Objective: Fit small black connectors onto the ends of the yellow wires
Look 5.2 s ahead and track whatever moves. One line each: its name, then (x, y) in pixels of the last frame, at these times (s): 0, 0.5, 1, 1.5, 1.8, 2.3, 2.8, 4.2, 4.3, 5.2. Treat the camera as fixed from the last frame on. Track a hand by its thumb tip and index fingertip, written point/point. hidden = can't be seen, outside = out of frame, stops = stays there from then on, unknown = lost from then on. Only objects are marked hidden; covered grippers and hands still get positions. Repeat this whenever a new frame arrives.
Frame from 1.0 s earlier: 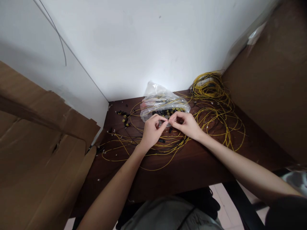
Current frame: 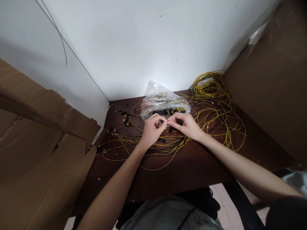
left hand: (167, 122)/(167, 124) (167, 122)/(168, 123) (168, 122)/(169, 123) (168, 123)/(170, 124) (168, 123)/(170, 124) (169, 123)/(170, 125) (168, 123)/(168, 125) (162, 119)/(165, 113) (163, 120)/(162, 117) (165, 120)/(166, 117)

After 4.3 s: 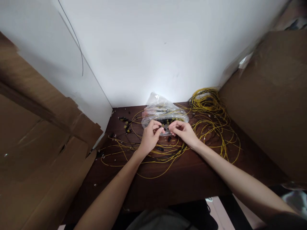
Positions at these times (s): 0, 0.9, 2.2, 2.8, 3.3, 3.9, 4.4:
left hand: (162, 128)/(162, 126) (164, 129)/(166, 126) (166, 131)/(168, 127) stops

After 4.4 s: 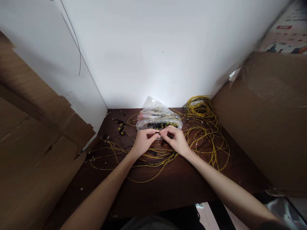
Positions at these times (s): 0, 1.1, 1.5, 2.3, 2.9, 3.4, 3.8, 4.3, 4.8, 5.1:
right hand: (161, 134)/(159, 134) (162, 137)/(167, 136) (162, 137)/(168, 136) (161, 134)/(163, 134) (162, 132)/(163, 134) (162, 133)/(162, 132) (161, 135)/(160, 135) (161, 135)/(162, 137) stops

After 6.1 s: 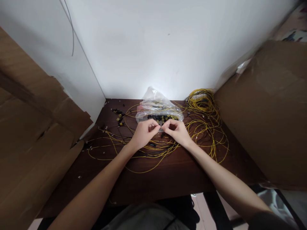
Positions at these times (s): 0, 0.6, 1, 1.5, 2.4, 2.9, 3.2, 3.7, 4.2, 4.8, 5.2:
left hand: (159, 127)/(159, 130) (162, 127)/(163, 126) (162, 129)/(163, 127) (163, 128)/(163, 127) (164, 129)/(162, 130) (162, 127)/(161, 125) (162, 129)/(159, 125) (163, 130)/(161, 125) (162, 127)/(159, 124) (161, 132)/(161, 123) (164, 133)/(164, 136)

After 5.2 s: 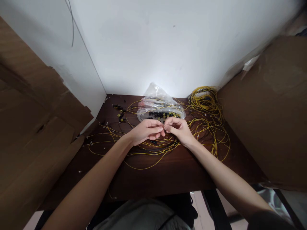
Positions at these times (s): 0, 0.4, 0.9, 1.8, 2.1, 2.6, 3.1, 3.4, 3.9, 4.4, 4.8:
left hand: (165, 130)/(165, 133) (165, 129)/(164, 137) (166, 130)/(165, 138) (164, 127)/(164, 136) (163, 127)/(164, 135) (163, 127)/(163, 134) (163, 126)/(163, 134) (163, 125)/(163, 125) (162, 124)/(163, 125) stops

